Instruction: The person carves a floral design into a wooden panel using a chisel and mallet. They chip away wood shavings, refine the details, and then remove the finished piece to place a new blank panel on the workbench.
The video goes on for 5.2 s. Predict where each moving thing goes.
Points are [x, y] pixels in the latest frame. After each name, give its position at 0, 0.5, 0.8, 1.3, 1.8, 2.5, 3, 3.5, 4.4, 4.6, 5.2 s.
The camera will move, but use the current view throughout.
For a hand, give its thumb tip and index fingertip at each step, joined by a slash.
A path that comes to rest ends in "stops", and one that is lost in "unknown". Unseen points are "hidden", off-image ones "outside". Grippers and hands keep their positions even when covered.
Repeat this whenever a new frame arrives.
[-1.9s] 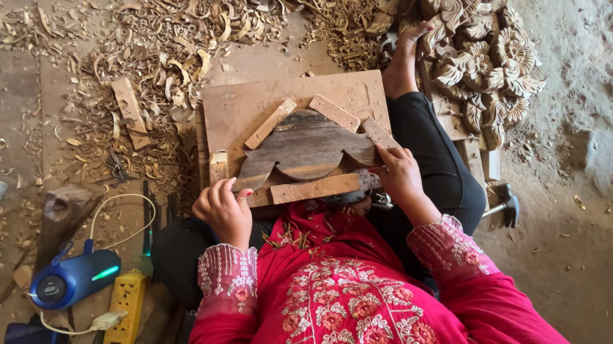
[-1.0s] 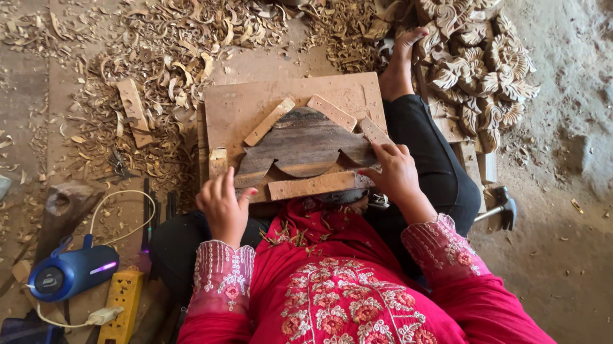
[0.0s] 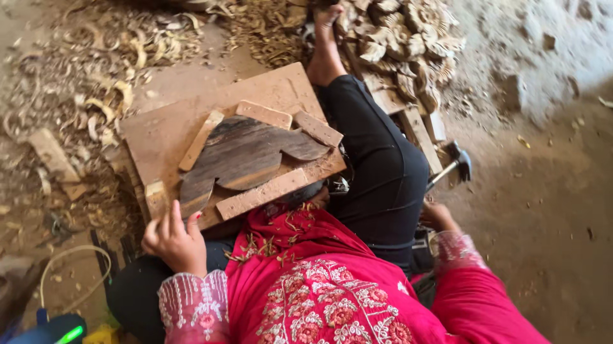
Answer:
metal claw hammer: [447, 170] [444, 197] [483, 191] [409, 128] [248, 166] [299, 140] [475, 195] [457, 206] [467, 189] stops
work board with nailed cleats: [235, 145] [235, 145] [235, 145] [235, 145] [235, 145] [235, 145] [235, 145] [235, 145] [242, 153] [239, 153] [238, 157]
left hand: [199, 212]/[178, 203] [196, 217]/[176, 206] [198, 216]/[176, 207] [197, 216]/[178, 207] [199, 216]/[181, 208] [198, 216]/[181, 205] [198, 216]/[180, 203] [196, 216]/[180, 203] [167, 208]/[150, 204] [165, 211]/[146, 208] [156, 211]/[152, 213]
right hand: [426, 199]/[420, 185] [417, 195]/[403, 195] [453, 197]/[455, 199] [411, 173]/[408, 166] [296, 192]/[284, 166] [334, 187]/[331, 160] [454, 200]/[456, 197] [399, 196]/[403, 182] [415, 131]/[421, 122] [317, 109]/[323, 84] [275, 79]/[291, 80]

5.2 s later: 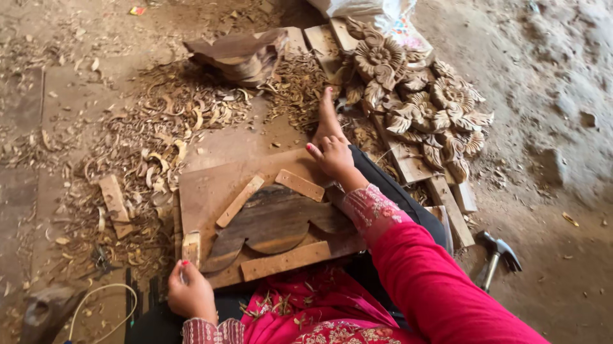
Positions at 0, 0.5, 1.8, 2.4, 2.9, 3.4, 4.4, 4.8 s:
wooden block mallet: hidden hidden [484, 225] [372, 234] [391, 236] [391, 237] [384, 244] [388, 245]
thin steel chisel: hidden hidden hidden hidden outside outside [246, 311] [345, 248]
work board with nailed cleats: [266, 215] [273, 213] [276, 216] [281, 222] stops
left hand: [186, 263]/[182, 264] [205, 267]/[189, 265] [210, 265]/[190, 263] outside/[77, 343] outside outside [218, 315]/[232, 299] [363, 274]/[356, 271]
right hand: [308, 146]/[322, 147] [380, 182]/[398, 158] [463, 240]/[497, 223] [368, 260]/[396, 216] [388, 267]/[404, 226] [385, 268]/[406, 228] [381, 277]/[404, 236] [384, 276]/[411, 232]

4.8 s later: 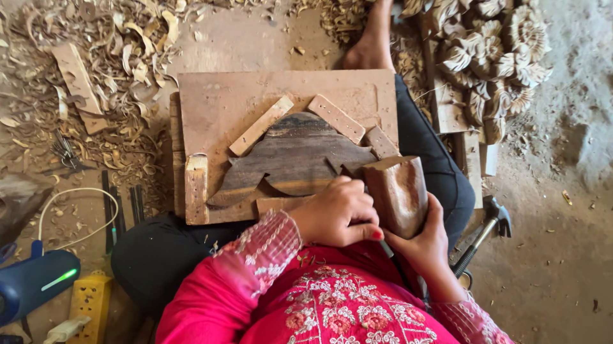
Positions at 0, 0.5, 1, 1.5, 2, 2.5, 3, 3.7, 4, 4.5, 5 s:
wooden block mallet: [397, 201] [405, 200] [409, 204] [447, 260] [491, 276] [493, 241] [430, 220] [441, 210] [434, 201] [444, 182] [478, 149]
thin steel chisel: [364, 205] [361, 194] [362, 194] [361, 192] [359, 184] [358, 177] [350, 174] [350, 164] [341, 161] [336, 153] [332, 149]
left hand: [381, 241]/[370, 232] [383, 222]/[369, 214] [381, 217]/[368, 213] [384, 211]/[374, 207] [385, 204]/[371, 198] [386, 198]/[374, 192] [387, 191]/[371, 185] [385, 175]/[372, 174] [385, 170]/[369, 170] [385, 157]/[368, 157] [379, 144]/[362, 150]
right hand: [384, 231]/[427, 194] [393, 234]/[435, 192] [399, 237]/[441, 197] [416, 266]/[462, 228] [424, 267]/[462, 234] [423, 274]/[449, 241] [421, 258]/[461, 216] [420, 239]/[468, 190] [429, 230]/[456, 179] [433, 208]/[457, 156] [450, 185]/[457, 145]

